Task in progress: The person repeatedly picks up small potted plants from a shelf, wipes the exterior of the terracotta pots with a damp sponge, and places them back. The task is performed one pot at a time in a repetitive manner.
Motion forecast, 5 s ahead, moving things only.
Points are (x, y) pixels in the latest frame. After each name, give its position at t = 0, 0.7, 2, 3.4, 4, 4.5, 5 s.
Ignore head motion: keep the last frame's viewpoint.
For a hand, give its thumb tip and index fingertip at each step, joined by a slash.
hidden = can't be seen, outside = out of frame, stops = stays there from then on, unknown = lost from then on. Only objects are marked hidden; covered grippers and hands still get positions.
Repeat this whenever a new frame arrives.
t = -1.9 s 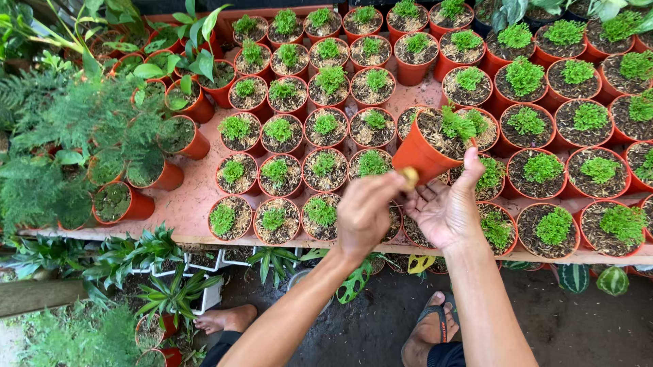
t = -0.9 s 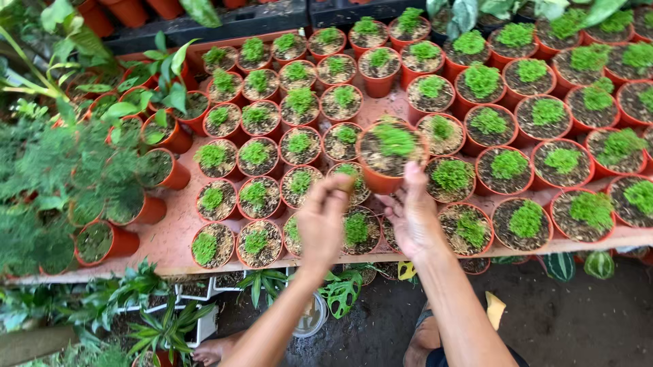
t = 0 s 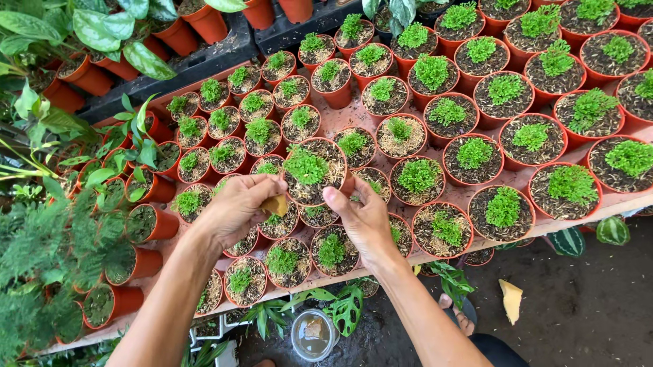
terracotta pot with small green plant: (316, 173) (329, 81) (338, 100) (339, 109) stops
small yellow sponge: (276, 204) (302, 108) (312, 112) hidden (307, 101) (318, 100) (321, 104)
left hand: (283, 184)/(285, 191) (303, 91)/(304, 100) (319, 103)/(310, 105) (311, 94)/(318, 96) (311, 78)/(304, 87) (311, 85)/(304, 88) (311, 88)/(305, 93)
right hand: (328, 194)/(335, 185) (342, 157)/(337, 161) (349, 140)/(338, 148) (344, 141)/(333, 151) stops

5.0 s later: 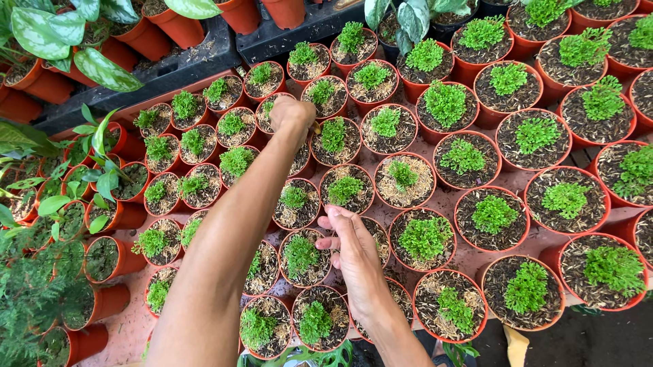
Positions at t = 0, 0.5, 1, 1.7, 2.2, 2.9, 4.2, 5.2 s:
terracotta pot with small green plant: (324, 97) (324, 96) (322, 93) (276, 41) (307, 250) (398, 273) (357, 259) (354, 262)
small yellow sponge: (315, 128) (315, 127) (292, 107) (246, 69) (261, 250) outside hidden outside
left hand: (305, 111)/(298, 116) (306, 109)/(299, 116) (303, 102)/(293, 106) (245, 41)/(215, 44) (271, 212)/(250, 227) outside outside/(302, 359) outside
right hand: (338, 213)/(325, 210) (338, 212)/(325, 211) (337, 210)/(324, 210) (344, 215)/(330, 206) (396, 297)/(356, 250) (454, 317)/(403, 273) (401, 283)/(361, 269) (405, 277)/(352, 276)

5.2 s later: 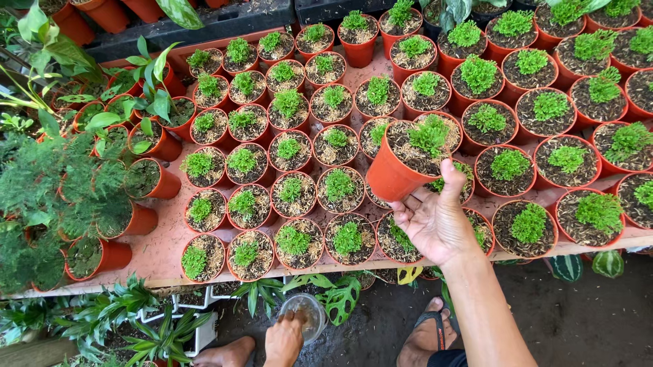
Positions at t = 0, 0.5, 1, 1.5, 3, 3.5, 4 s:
small yellow sponge: (303, 318) (304, 270) (388, 170) (398, 189) (349, 179) (381, 164) (397, 190)
left hand: (295, 324)/(300, 313) (303, 281)/(297, 261) (387, 198)/(388, 174) (379, 204)/(385, 186) (335, 196)/(351, 179) (373, 197)/(381, 177) (388, 222)/(397, 201)
right hand: (456, 162)/(395, 185) (454, 162)/(393, 185) (451, 160)/(396, 187) (453, 164)/(397, 186) (468, 153)/(397, 178) (454, 158)/(398, 180) (452, 163)/(401, 186)

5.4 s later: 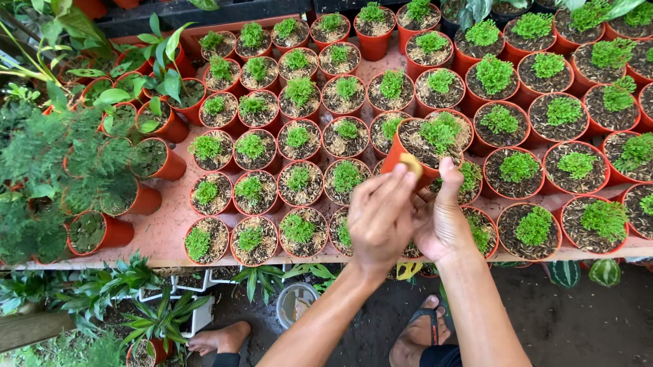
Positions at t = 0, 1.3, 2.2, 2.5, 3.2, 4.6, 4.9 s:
terracotta pot with small green plant: (422, 152) (424, 155) (429, 160) (434, 159) (436, 165) (432, 154) (411, 158)
small yellow sponge: (409, 164) (397, 132) (400, 134) (398, 139) (401, 159) (397, 202) hidden
left hand: (408, 198)/(414, 181) (377, 155)/(391, 138) (380, 154)/(395, 135) (381, 164)/(392, 145) (377, 178)/(395, 162) (383, 217)/(388, 200) (368, 171)/(360, 151)
right hand: (458, 165)/(414, 185) (483, 152)/(411, 173) (491, 149)/(423, 160) (490, 148)/(423, 160) (497, 155)/(426, 162) (466, 163)/(422, 173) (424, 176)/(403, 182)

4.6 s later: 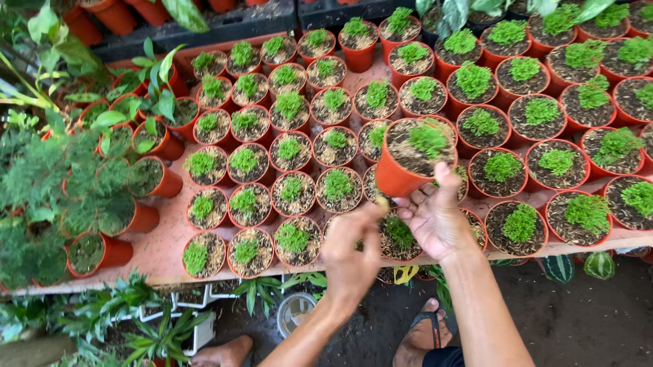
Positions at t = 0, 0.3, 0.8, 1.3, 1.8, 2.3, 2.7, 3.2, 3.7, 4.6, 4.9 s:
terracotta pot with small green plant: (414, 156) (394, 160) (388, 160) (384, 172) (395, 165) (404, 159) (406, 159) (408, 158) (409, 157) (405, 156) (406, 152)
small yellow sponge: (382, 204) hidden hidden hidden (358, 161) (363, 169) (368, 168) (373, 159) (372, 149) (391, 175) (388, 170)
left hand: (370, 219)/(374, 203) (353, 175)/(346, 157) (349, 168)/(353, 155) (345, 164)/(350, 157) (361, 174)/(360, 152) (367, 189)/(362, 170) (376, 193)/(372, 176) (367, 170)/(361, 152) (374, 173)/(369, 151) (392, 200)/(396, 182) (383, 199)/(386, 182)
right hand: (445, 163)/(407, 175) (406, 178)/(389, 184) (391, 184)/(389, 181) (444, 160)/(384, 188) (442, 158)/(387, 185) (450, 159)/(392, 182) (447, 163)/(391, 185) stops

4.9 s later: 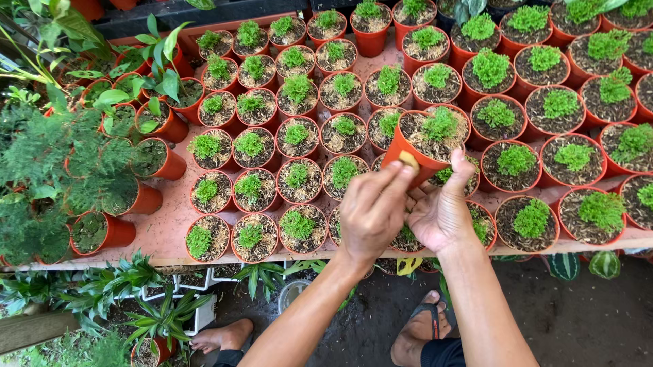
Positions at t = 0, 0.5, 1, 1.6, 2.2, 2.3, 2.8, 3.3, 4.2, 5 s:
small yellow sponge: (408, 161) (387, 169) (381, 165) (410, 199) (393, 146) (406, 154) (425, 172) (421, 168) (412, 170) (402, 157)
left hand: (401, 191)/(406, 173) (372, 187)/(385, 172) (368, 183)/(375, 164) (395, 205)/(404, 193) (389, 167)/(389, 144) (406, 187)/(414, 167) (417, 192)/(422, 172) (414, 185)/(414, 168) (389, 195)/(405, 178) (391, 175)/(394, 157)
right hand: (466, 155)/(404, 172) (482, 153)/(412, 169) (489, 155)/(411, 170) (494, 153)/(415, 168) (479, 149)/(406, 168) (485, 151)/(414, 165) (474, 155)/(412, 167) (469, 161)/(416, 168) (472, 152)/(414, 166) (477, 152)/(409, 167)

